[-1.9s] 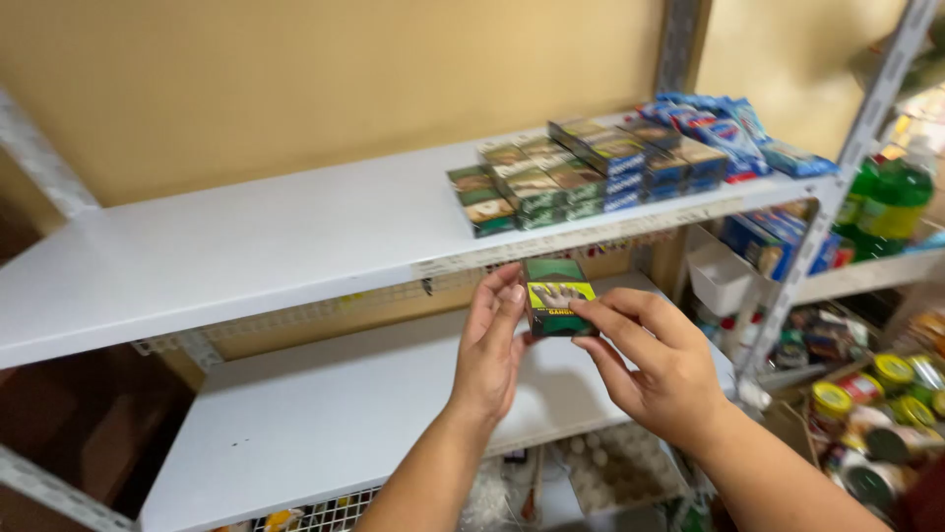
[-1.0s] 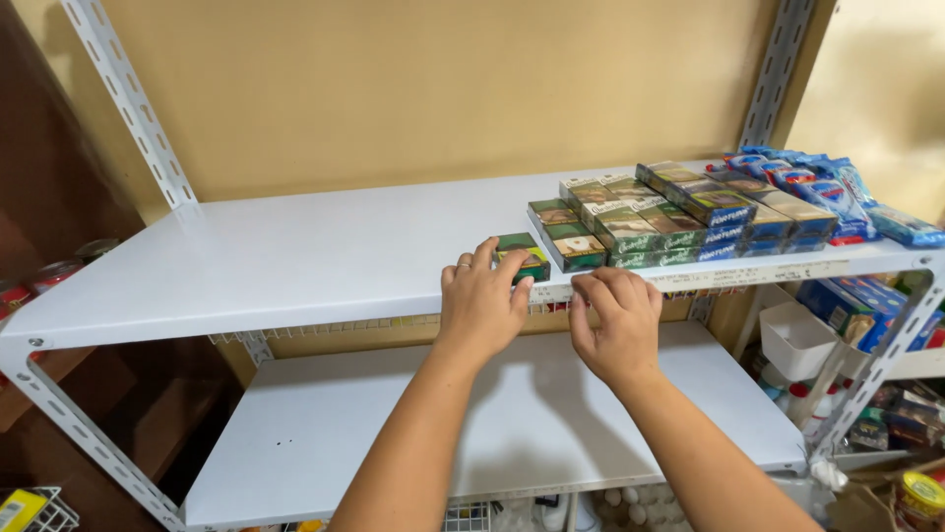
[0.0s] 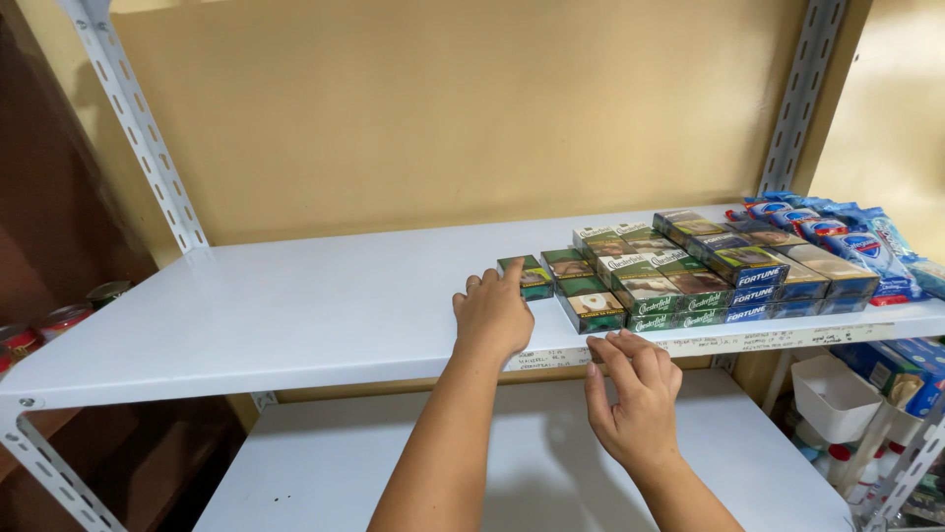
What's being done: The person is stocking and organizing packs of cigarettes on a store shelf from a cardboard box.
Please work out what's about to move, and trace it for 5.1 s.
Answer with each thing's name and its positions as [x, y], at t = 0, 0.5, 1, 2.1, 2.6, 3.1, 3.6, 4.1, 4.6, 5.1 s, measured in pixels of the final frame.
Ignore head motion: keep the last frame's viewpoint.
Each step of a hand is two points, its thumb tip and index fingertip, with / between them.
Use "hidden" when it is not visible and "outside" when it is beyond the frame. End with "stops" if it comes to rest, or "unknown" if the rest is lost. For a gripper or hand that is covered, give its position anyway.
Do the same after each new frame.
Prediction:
left hand: [518, 303]/[518, 262] [514, 301]/[521, 277] [514, 302]/[520, 273] [515, 305]/[523, 275] [516, 304]/[522, 274] [513, 305]/[524, 273] [553, 302]/[556, 296] [547, 307]/[560, 288] [528, 298]/[545, 295] [526, 299]/[534, 285]
right hand: [592, 369]/[592, 341] [592, 370]/[593, 340] [592, 371]/[594, 341] [591, 373]/[596, 342] [593, 375]/[597, 342] [590, 375]/[597, 343] [588, 376]/[594, 341] [588, 376]/[592, 342] [585, 376]/[593, 340] [587, 387]/[597, 342]

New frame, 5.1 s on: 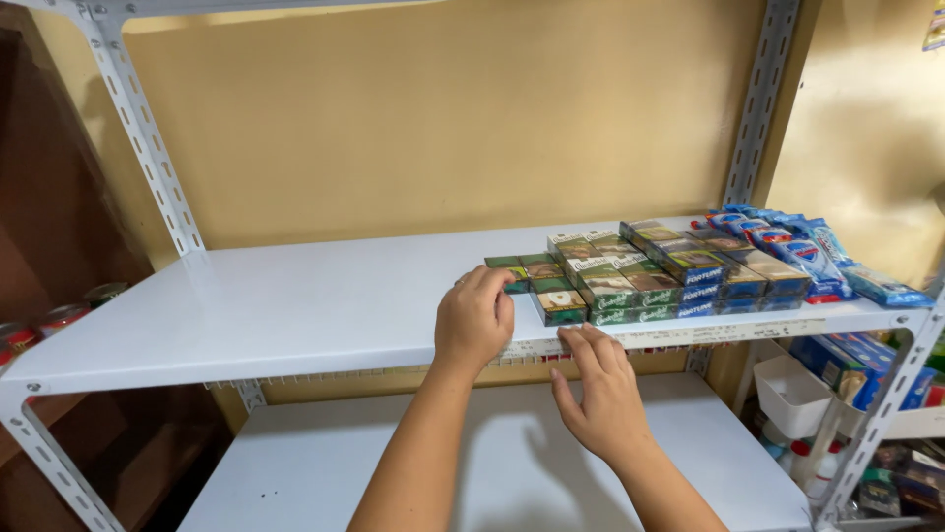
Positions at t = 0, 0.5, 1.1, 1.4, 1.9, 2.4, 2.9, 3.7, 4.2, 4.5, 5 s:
left hand: [502, 293]/[508, 280] [716, 390]/[744, 377] outside outside outside outside outside outside outside outside outside
right hand: [556, 372]/[565, 330] [782, 432]/[787, 401] outside outside outside outside outside outside outside outside outside

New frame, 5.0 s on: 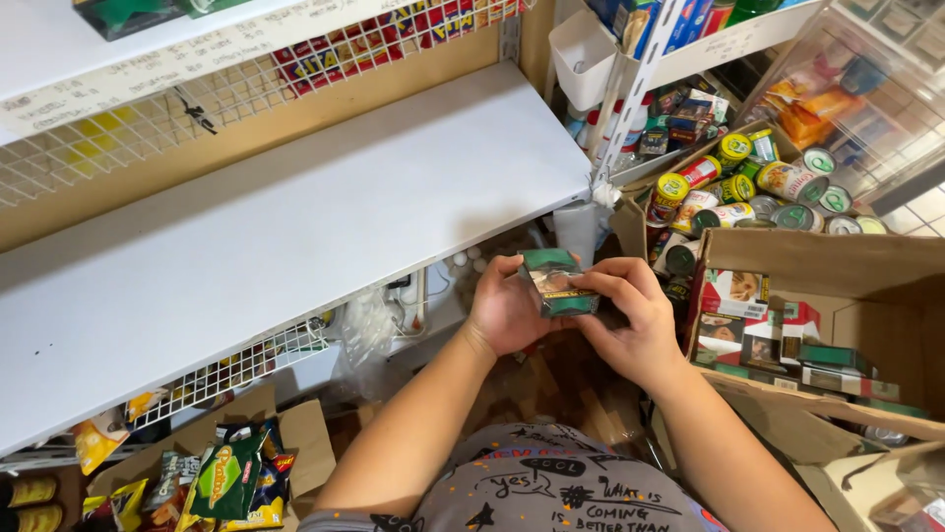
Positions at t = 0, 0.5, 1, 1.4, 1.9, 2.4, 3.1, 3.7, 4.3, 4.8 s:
green cigarette pack with brown picture: [558, 282] [667, 260] [896, 204] [856, 228] [806, 243] [632, 250] [416, 340] [270, 293] outside outside
left hand: [515, 256]/[573, 257] [635, 225]/[692, 262] [792, 168]/[861, 209] [757, 226]/[793, 262] [721, 222]/[755, 235] [619, 274]/[610, 217] [410, 365]/[397, 318] [230, 331]/[204, 267] [40, 230]/outside outside
right hand: [581, 315]/[581, 277] [685, 301]/[692, 267] [898, 253]/outside [867, 270]/[896, 233] [825, 285]/[854, 247] [670, 290]/[662, 249] [467, 364]/[470, 295] [333, 328]/[325, 284] [127, 161]/[27, 100] [77, 80]/outside

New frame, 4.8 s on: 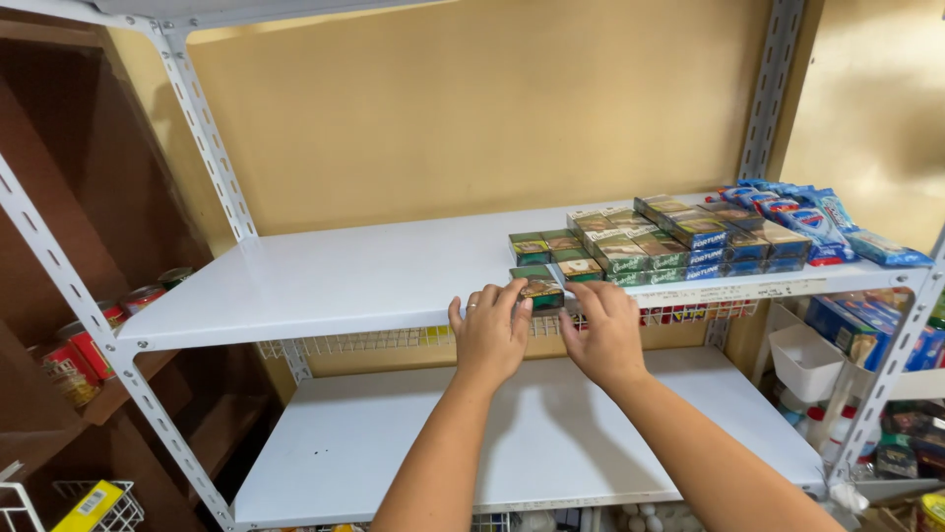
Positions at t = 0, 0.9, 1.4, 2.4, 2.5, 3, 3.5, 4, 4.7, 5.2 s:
right hand: [566, 316]/[569, 285] [582, 331]/[565, 291] stops

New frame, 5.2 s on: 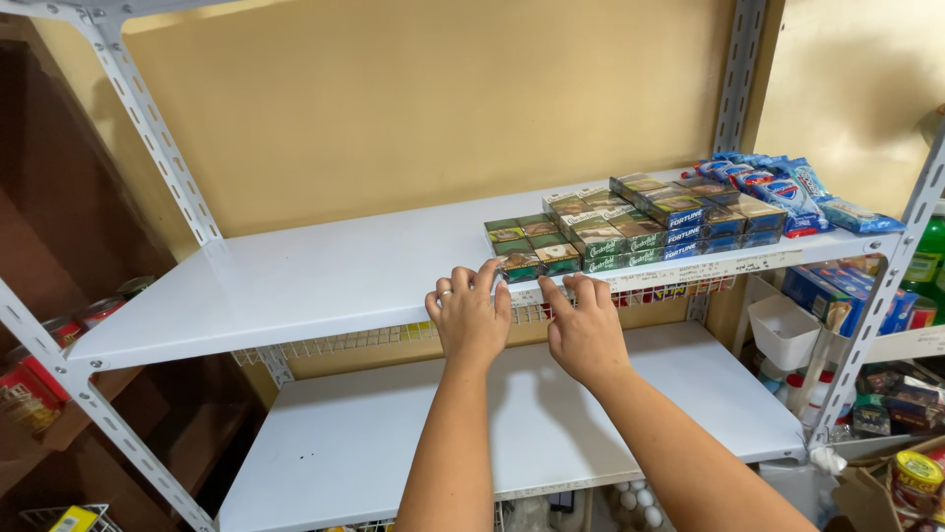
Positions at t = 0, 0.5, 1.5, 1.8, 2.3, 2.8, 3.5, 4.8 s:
left hand: [502, 288]/[497, 264] [502, 291]/[485, 271] [501, 301]/[490, 287] [492, 310]/[489, 287] [713, 441]/[709, 414] outside outside outside
right hand: [560, 320]/[544, 278] [558, 322]/[544, 279] [559, 325]/[544, 278] [563, 332]/[546, 282] [743, 494]/[715, 443] outside outside outside

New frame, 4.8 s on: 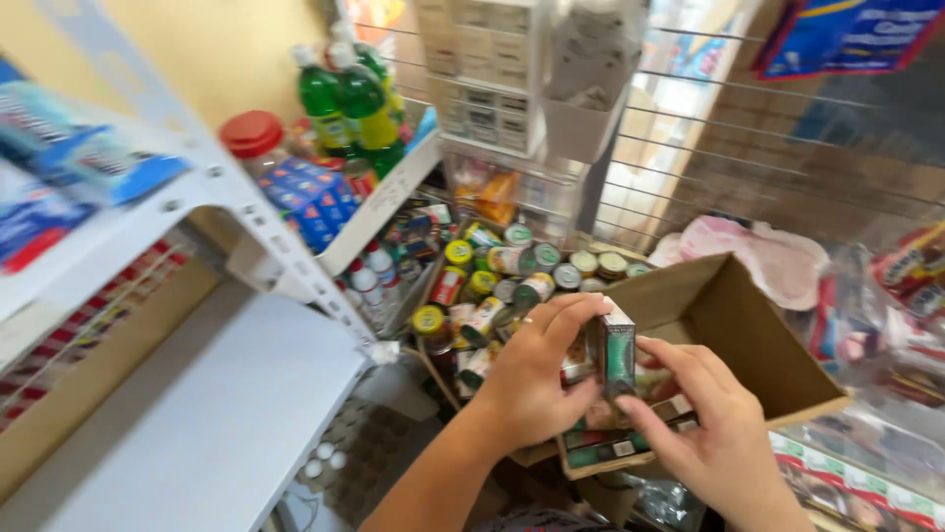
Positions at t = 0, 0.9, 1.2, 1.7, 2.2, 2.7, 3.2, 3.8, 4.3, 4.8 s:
green cigarette pack with dark picture: [614, 352] outside outside outside outside outside hidden hidden outside outside
left hand: [594, 382]/[606, 311] outside outside outside outside outside unknown
right hand: [626, 403]/[643, 343] outside outside outside outside outside unknown

